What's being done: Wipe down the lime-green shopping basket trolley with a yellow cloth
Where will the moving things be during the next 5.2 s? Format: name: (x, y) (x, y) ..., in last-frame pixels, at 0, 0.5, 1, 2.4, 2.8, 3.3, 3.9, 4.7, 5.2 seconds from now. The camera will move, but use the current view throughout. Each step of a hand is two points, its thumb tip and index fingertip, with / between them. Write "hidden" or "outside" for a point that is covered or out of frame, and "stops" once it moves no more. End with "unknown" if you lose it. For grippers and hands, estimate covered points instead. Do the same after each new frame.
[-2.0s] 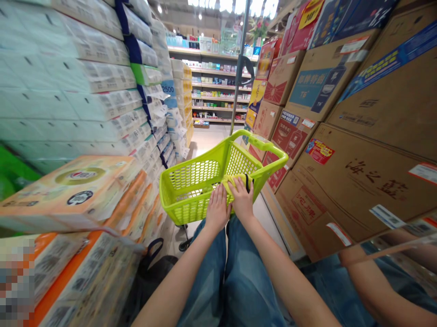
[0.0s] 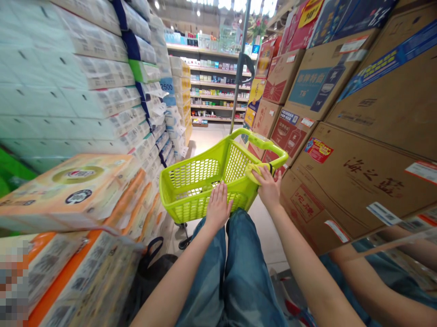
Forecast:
lime-green shopping basket trolley: (214, 179) (213, 179) (213, 179) (215, 179) (215, 179) (214, 179) (214, 180) (201, 181) (200, 178)
yellow cloth with black trim: (261, 172) (237, 183) (269, 167) (239, 182) (268, 166) (247, 178) (265, 166) (244, 173) (265, 166)
left hand: (232, 200)/(227, 184) (230, 201)/(226, 184) (232, 200)/(227, 184) (231, 200)/(226, 185) (233, 200)/(227, 184) (231, 201)/(227, 184) (227, 197)/(224, 182) (234, 189)/(232, 173) (243, 190)/(239, 174)
right hand: (262, 184)/(251, 171) (235, 194)/(228, 180) (269, 180)/(260, 168) (238, 193)/(228, 181) (269, 178)/(260, 166) (248, 187)/(237, 178) (266, 177)/(256, 167) (247, 185)/(237, 174) (267, 178)/(258, 164)

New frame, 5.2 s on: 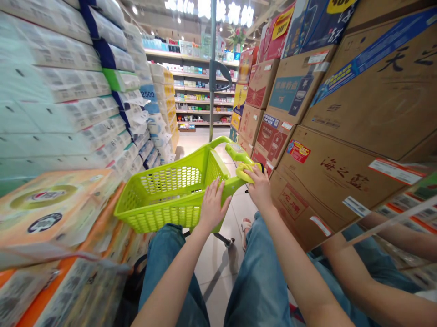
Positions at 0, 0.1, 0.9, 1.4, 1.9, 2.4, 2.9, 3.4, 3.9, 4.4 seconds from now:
yellow cloth with black trim: (249, 172) (246, 173) (243, 177) (257, 171) (234, 181) (238, 179) (257, 170) (235, 183) (232, 185) (232, 188)
right hand: (252, 183)/(243, 170) (246, 186)/(237, 173) (241, 189)/(232, 176) (257, 184)/(246, 171) (238, 193)/(224, 183) (238, 191)/(228, 178) (256, 185)/(247, 169) (229, 195)/(226, 182) (236, 182)/(234, 176) (233, 186)/(235, 186)

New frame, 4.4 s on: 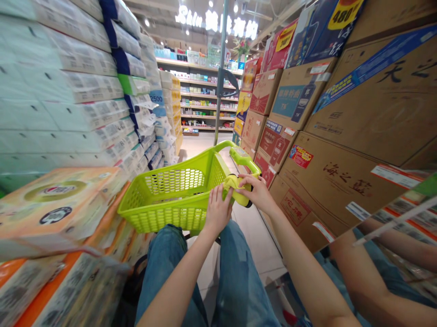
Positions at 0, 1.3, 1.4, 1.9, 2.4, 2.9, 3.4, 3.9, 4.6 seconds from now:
yellow cloth with black trim: (236, 189) (242, 189) (243, 189) (242, 185) (256, 177) (250, 180) (244, 185) (257, 177) (260, 174)
left hand: (230, 203)/(233, 187) (228, 203)/(231, 185) (227, 202)/(230, 185) (225, 202)/(225, 182) stops
right hand: (237, 187)/(239, 187) (235, 203)/(231, 185) (232, 205)/(231, 184) (230, 196)/(228, 179) (249, 187)/(244, 171) (244, 191)/(237, 177) (232, 193)/(228, 178) (248, 189)/(245, 172) (252, 186)/(249, 170)

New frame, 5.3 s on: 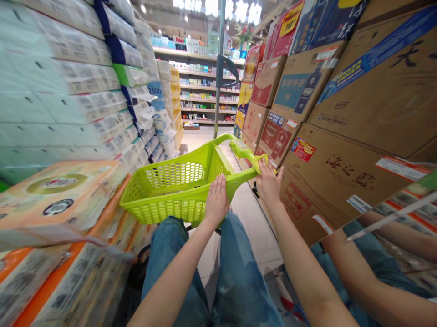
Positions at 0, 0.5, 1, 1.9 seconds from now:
yellow cloth with black trim: (264, 165) (248, 178) (260, 176) (252, 177)
right hand: (260, 175)/(257, 161) (236, 189)/(230, 175) (249, 185)/(245, 170) (239, 186)/(235, 171)

